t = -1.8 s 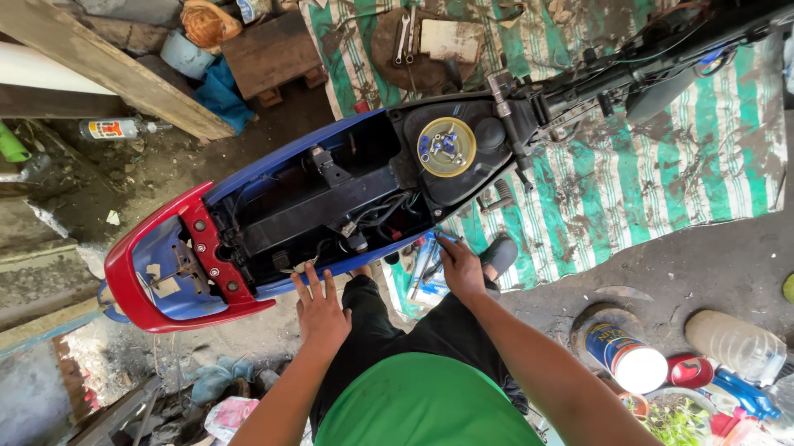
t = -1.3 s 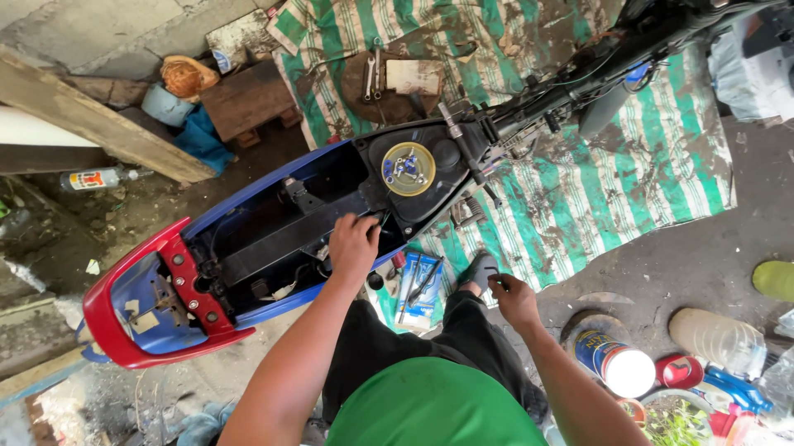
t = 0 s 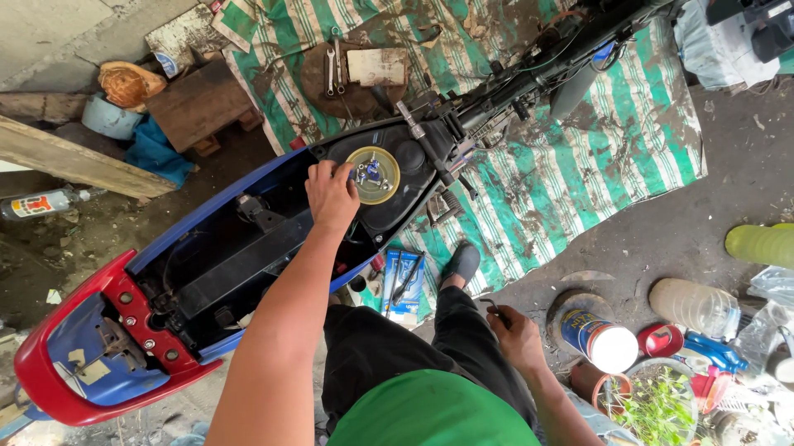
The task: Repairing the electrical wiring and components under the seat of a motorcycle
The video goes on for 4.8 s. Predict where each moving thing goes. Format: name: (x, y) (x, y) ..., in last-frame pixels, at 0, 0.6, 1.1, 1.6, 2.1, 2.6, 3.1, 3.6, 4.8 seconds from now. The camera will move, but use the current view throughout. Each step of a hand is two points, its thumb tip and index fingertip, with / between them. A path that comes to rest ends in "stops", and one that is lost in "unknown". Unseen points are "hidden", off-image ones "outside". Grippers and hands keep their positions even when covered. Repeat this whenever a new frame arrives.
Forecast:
black hex key: (495, 310) (490, 311) (489, 314) (477, 274) (448, 314) (450, 317) (452, 326) (447, 333) (430, 333)
small silver bolt: hidden hidden hidden (423, 280) (412, 352) (417, 339) (420, 343) (416, 354) (411, 347)
left hand: (350, 182)/(352, 166) (368, 187)/(371, 171) (381, 190)/(381, 185) (420, 280)/(417, 268) (420, 372)/(422, 357) (415, 350)/(416, 325) (419, 354)/(417, 333) (411, 353)/(412, 336) (409, 349)/(409, 333)
right hand: (491, 316)/(488, 312) (487, 317)/(485, 313) (485, 319)/(483, 314) (449, 290)/(445, 279) (417, 340)/(418, 330) (421, 350)/(425, 335) (423, 354)/(426, 343) (417, 370)/(421, 359) (420, 350)/(414, 364)

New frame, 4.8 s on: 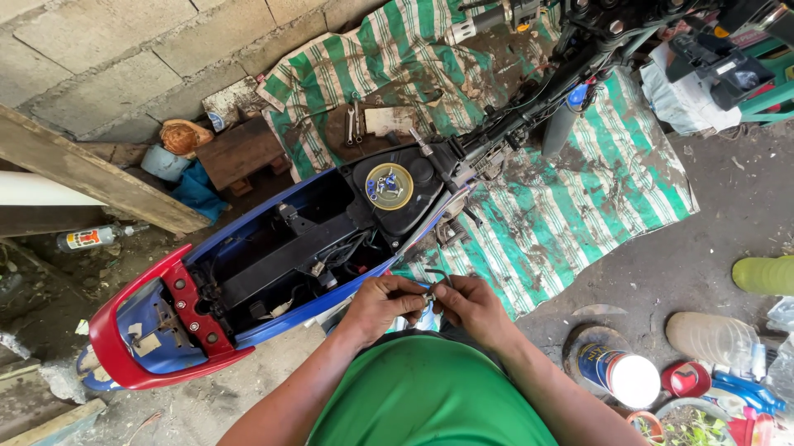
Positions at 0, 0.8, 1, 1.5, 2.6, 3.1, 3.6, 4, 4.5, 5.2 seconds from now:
left hand: (426, 303)/(426, 290) (422, 303)/(422, 291) (425, 308)/(425, 294) (415, 309)/(417, 300) (411, 305)/(414, 294) stops
right hand: (436, 288)/(432, 303) (436, 300)/(431, 286) (429, 302)/(427, 300) (418, 313)/(421, 299) (416, 311)/(417, 298) (416, 307)/(419, 293) (419, 299)/(421, 296) (415, 314)/(418, 301) (424, 294)/(422, 293) (417, 309)/(422, 294)

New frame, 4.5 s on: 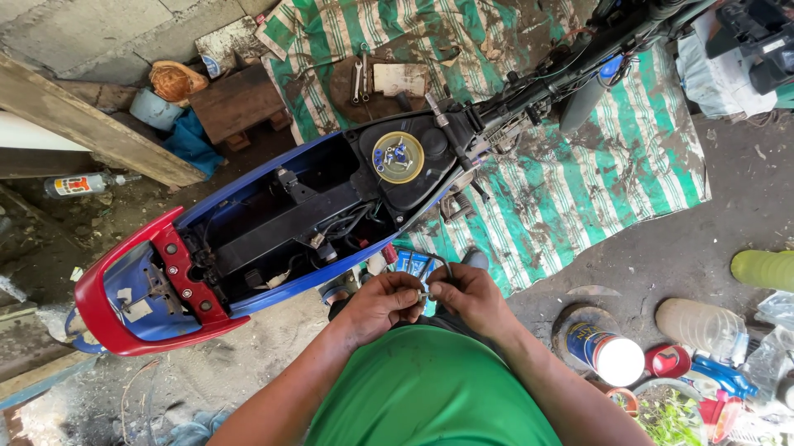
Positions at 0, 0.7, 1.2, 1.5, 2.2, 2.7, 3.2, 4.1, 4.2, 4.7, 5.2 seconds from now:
black hex key: (445, 265) (449, 269) (447, 268) (441, 269) (451, 265) (460, 253) (410, 213) (357, 119) (348, 118) hidden hidden
small silver bolt: (426, 290) (424, 295) (423, 285) (422, 286) (425, 292) (409, 262) (393, 233) (365, 130) (355, 130) (354, 138) hidden
left hand: (417, 294)/(421, 285) (413, 295)/(418, 286) (419, 289)/(416, 279) (422, 289)/(421, 281) (420, 285)/(421, 281) (450, 267)/(449, 267) (355, 236)/(363, 244) (343, 151)/(345, 152) (349, 152)/(350, 154) (371, 151)/(373, 155) (376, 151)/(378, 153)
right hand: (431, 286)/(429, 284) (423, 303)/(430, 287) (427, 291)/(430, 283) (425, 291)/(425, 282) (429, 297)/(426, 279) (448, 282)/(447, 272) (396, 239)/(397, 227) (365, 130)/(362, 125) (356, 131)/(353, 126) (354, 141)/(354, 136) (356, 141)/(356, 141)

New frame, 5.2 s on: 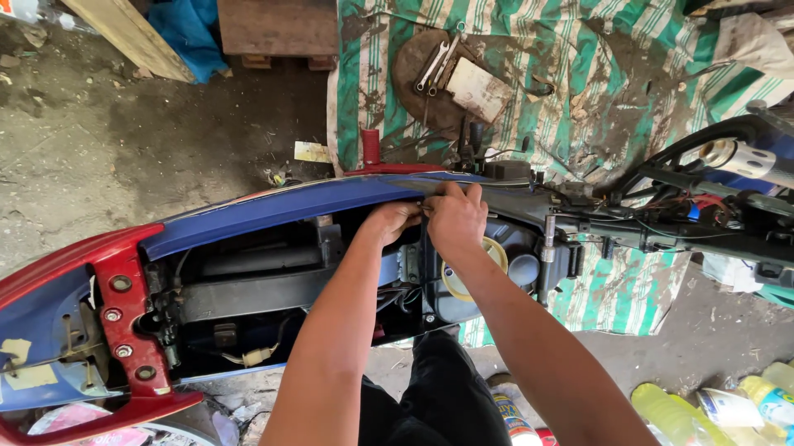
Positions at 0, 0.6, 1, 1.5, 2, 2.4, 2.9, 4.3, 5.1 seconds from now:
left hand: (430, 205)/(429, 201) (431, 204)/(429, 204) (431, 202)/(428, 203) (433, 202)/(429, 203) (428, 201)/(427, 200) (420, 200)/(422, 198) (421, 200)/(416, 200) stops
right hand: (427, 212)/(426, 209) (430, 209)/(427, 209) (431, 208)/(426, 206) (431, 212)/(432, 209) (433, 207)/(433, 208) (430, 210)/(435, 205) (429, 209)/(439, 201) stops

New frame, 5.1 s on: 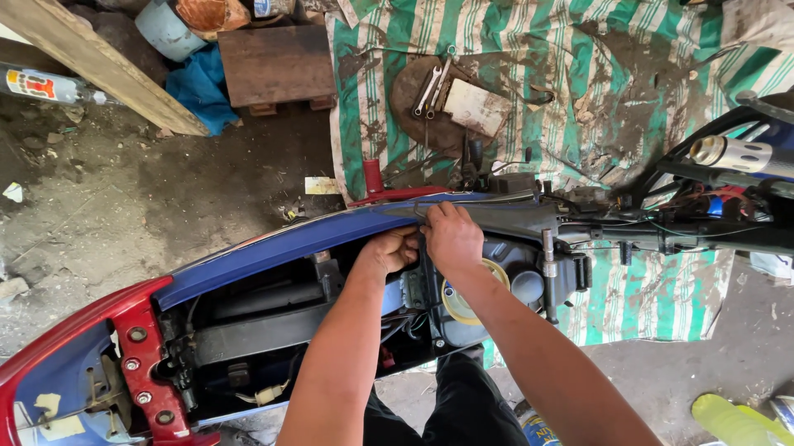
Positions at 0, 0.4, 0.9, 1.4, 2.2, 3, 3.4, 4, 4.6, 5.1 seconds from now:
black hex key: hidden hidden hidden hidden hidden hidden (438, 211) (480, 208) (522, 244) hidden
right hand: (424, 232)/(434, 226) (424, 231)/(434, 226) (424, 231)/(433, 225) (423, 231)/(432, 225) (427, 231)/(436, 219) (423, 228)/(428, 211) (427, 219)/(427, 208) (482, 204)/(487, 204) (506, 245)/(494, 245) (463, 341)/(450, 268)

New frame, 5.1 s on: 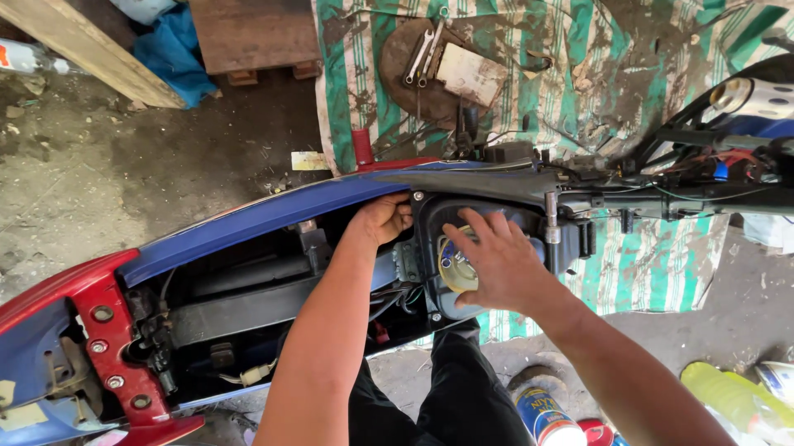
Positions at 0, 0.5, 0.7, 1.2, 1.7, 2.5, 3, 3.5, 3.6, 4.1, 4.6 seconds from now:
black hex key: hidden hidden hidden (450, 184) (430, 188) (436, 200) (437, 197) (427, 221) (441, 209) (440, 206) (445, 200)
round yellow dish of fasteners: (464, 260) (468, 280) (472, 280) stops
right hand: (462, 307)/(446, 229) (462, 319)/(454, 248) (463, 311)/(469, 233) (427, 195)/(428, 186) (415, 190)/(411, 185) (411, 198)/(412, 196) (418, 199)/(415, 198) (420, 200)/(417, 200) (420, 199)/(420, 200) stops

